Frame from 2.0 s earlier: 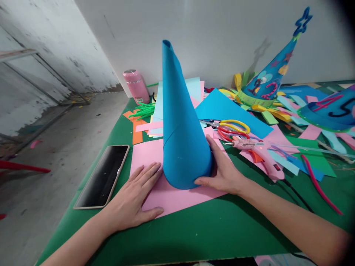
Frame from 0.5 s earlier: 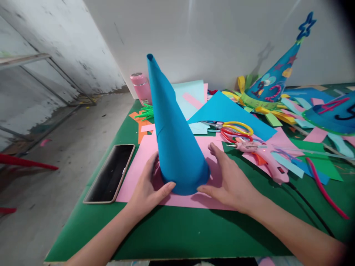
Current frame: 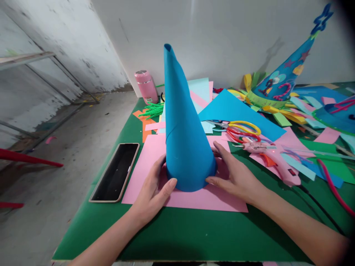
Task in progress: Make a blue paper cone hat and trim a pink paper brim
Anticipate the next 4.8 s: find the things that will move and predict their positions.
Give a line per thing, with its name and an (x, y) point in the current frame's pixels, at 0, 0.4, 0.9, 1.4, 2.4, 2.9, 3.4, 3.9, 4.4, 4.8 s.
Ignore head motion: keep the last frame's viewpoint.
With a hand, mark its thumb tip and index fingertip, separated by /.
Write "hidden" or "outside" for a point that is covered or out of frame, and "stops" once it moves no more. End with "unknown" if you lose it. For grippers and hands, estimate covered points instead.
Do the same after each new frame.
plain blue paper cone: (184, 133) (186, 132) (182, 137) (184, 137) (189, 129) (192, 125) (193, 121) stops
pink hot glue gun: (272, 156) (272, 156) (272, 156) (272, 156) (280, 153) (270, 176) (255, 208) (241, 208) (228, 219) (220, 225)
left hand: (173, 178)/(168, 153) (185, 178)/(177, 146) (190, 182)/(170, 145) (189, 180)/(170, 145) (190, 179)/(173, 145) (189, 181)/(176, 142) (197, 178)/(173, 128) (197, 171)/(175, 128) stops
right hand: (207, 178)/(213, 142) (210, 177)/(214, 144) (213, 168)/(214, 144) (214, 164)/(212, 142) (284, 166)/(287, 159) unknown

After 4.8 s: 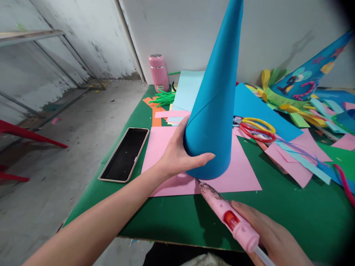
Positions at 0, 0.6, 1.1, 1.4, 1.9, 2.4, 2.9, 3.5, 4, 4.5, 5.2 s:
pink hot glue gun: (229, 215) (218, 216) (215, 216) (215, 216) (214, 215) (218, 215) (220, 215) (214, 214) (214, 214) (218, 216) (225, 218)
right hand: (247, 230)/(230, 208) (245, 227)/(230, 201) (237, 228)/(218, 204) (238, 226)/(217, 206) (237, 225)/(216, 203) (239, 227)/(221, 208) (242, 225)/(223, 207) (239, 224)/(218, 206) (236, 224)/(217, 204) (238, 226)/(220, 207) (246, 231)/(228, 207)

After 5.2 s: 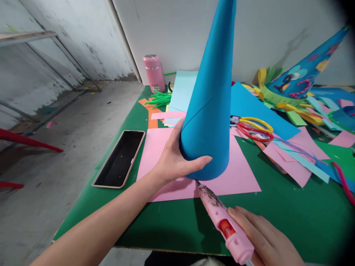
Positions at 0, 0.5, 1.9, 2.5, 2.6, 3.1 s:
pink hot glue gun: (225, 223) (228, 224) (218, 222) (224, 223) (226, 223) (232, 223)
right hand: (247, 236)/(227, 211) (250, 236)/(231, 215) (243, 231)/(222, 213) (249, 234)/(228, 214) (250, 235)/(229, 214) (254, 234)/(233, 212)

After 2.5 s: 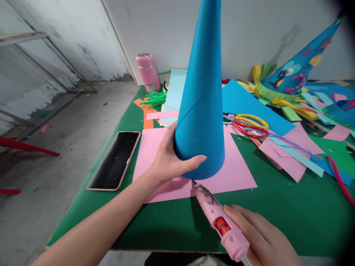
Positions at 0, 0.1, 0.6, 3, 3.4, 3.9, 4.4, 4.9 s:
pink hot glue gun: (221, 221) (222, 221) (228, 221) hidden (294, 163) stops
left hand: (205, 157)/(185, 119) (205, 158)/(186, 120) (204, 157)/(186, 119) (204, 158)/(185, 119) (199, 159)/(184, 122) (187, 198)/(191, 186) (188, 201)/(193, 189) (195, 210)/(198, 185)

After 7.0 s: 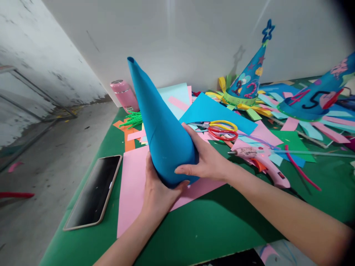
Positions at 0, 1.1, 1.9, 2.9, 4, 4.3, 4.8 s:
plain blue paper cone: (165, 134) (161, 136) (164, 132) (165, 131) (176, 136) (177, 132) (191, 148)
large pink paper sheet: (169, 183) (169, 183) (169, 183) (169, 183) (177, 182) (177, 177) (188, 192)
pink hot glue gun: (259, 159) (315, 135) (302, 139) hidden (287, 151) stops
left hand: (185, 179)/(148, 153) (184, 176)/(148, 152) (183, 177)/(149, 152) (184, 180)/(149, 153) (182, 192)/(156, 149) (179, 190)/(160, 146) (181, 211)/(169, 153)
right hand: (175, 173)/(182, 123) (318, 155)/(330, 138) (307, 149)/(311, 140) unknown

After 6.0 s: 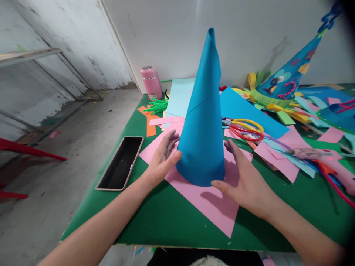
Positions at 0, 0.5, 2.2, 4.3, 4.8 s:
plain blue paper cone: (204, 124) (205, 116) (200, 116) (203, 113) (207, 113)
pink hot glue gun: (325, 160) (325, 160) (327, 163) (283, 180) (241, 196)
left hand: (180, 152)/(178, 131) (187, 160)/(186, 134) (202, 166)/(187, 130) (203, 166)/(185, 130) (204, 161)/(191, 127)
right hand: (213, 180)/(227, 140) (205, 176)/(214, 137) (328, 181)/(343, 168) (272, 198)/(283, 213) (245, 215)/(240, 202)

